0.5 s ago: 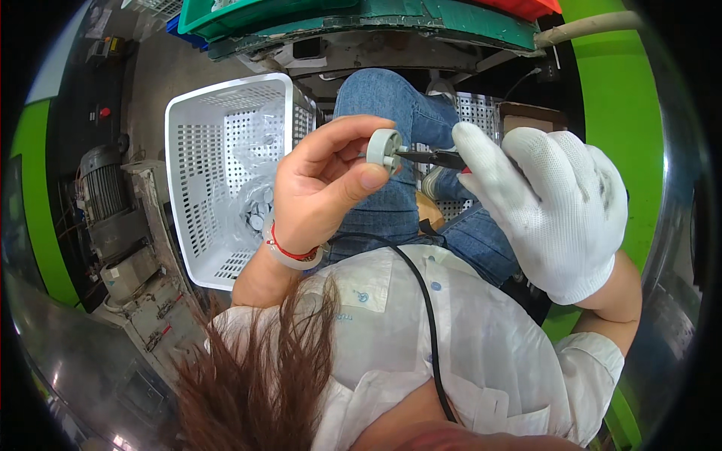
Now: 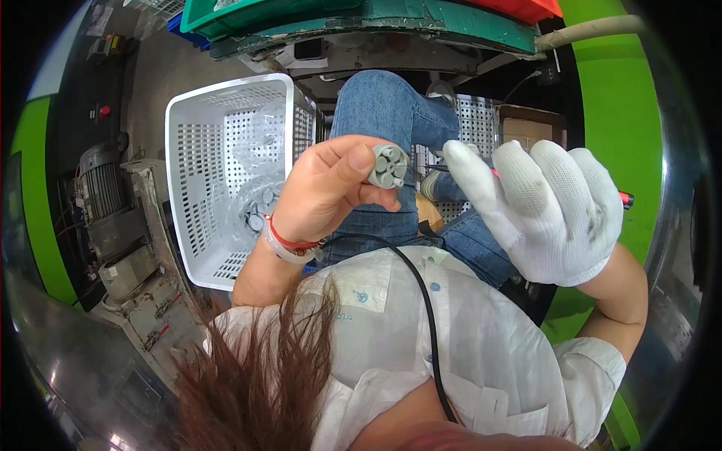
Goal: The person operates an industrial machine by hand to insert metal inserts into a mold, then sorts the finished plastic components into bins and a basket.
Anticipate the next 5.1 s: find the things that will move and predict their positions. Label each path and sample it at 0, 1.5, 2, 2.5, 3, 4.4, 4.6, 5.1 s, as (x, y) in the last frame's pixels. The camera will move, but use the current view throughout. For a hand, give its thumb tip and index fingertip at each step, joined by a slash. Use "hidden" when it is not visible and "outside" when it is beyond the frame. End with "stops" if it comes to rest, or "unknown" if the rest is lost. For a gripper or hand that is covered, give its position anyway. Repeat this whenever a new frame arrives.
red-handled trimming knife: (496, 175) (506, 156) (483, 103) hidden hidden hidden hidden hidden
nearly empty clear plastic bag: (259, 141) (287, 140) (272, 153) (278, 143) (242, 155) (252, 160) (262, 154) (263, 152)
handful of grey plastic parts: hidden hidden hidden hidden hidden (257, 152) (270, 144) (242, 162)
left hand: (353, 143)/(397, 159) (289, 153)/(284, 147) (288, 162)/(284, 157) (289, 163)/(290, 161) (285, 186)/(284, 162) (237, 141)/(256, 134) (249, 132)/(262, 125) (271, 129)/(267, 124)
right hand: (510, 181)/(465, 142) (507, 158)/(498, 159) (483, 101)/(484, 93) (459, 8)/outside (263, 139)/(287, 134) (250, 153)/(248, 136) (244, 162)/(243, 144) (252, 162)/(252, 146)

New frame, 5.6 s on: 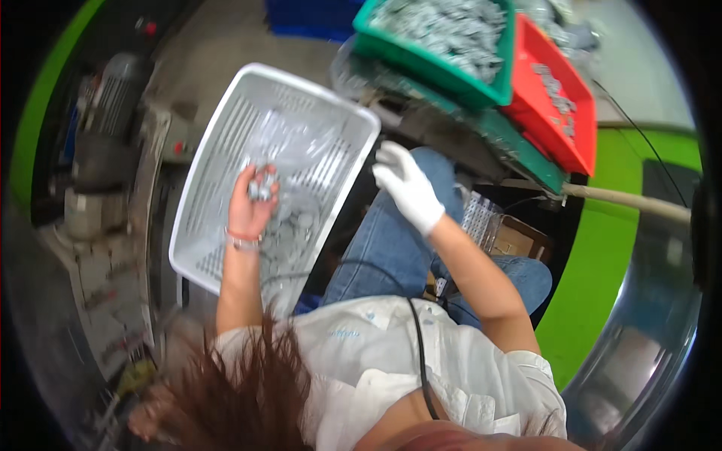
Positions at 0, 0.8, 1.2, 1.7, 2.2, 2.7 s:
handful of grey plastic parts: (262, 185) outside hidden hidden hidden hidden
left hand: (253, 169)/(264, 161) outside outside outside outside unknown
right hand: (380, 172)/(386, 149) (559, 165)/(548, 157) (557, 42)/(550, 40) (549, 5)/(542, 10) (594, 23)/(590, 26) (603, 18)/(598, 18)

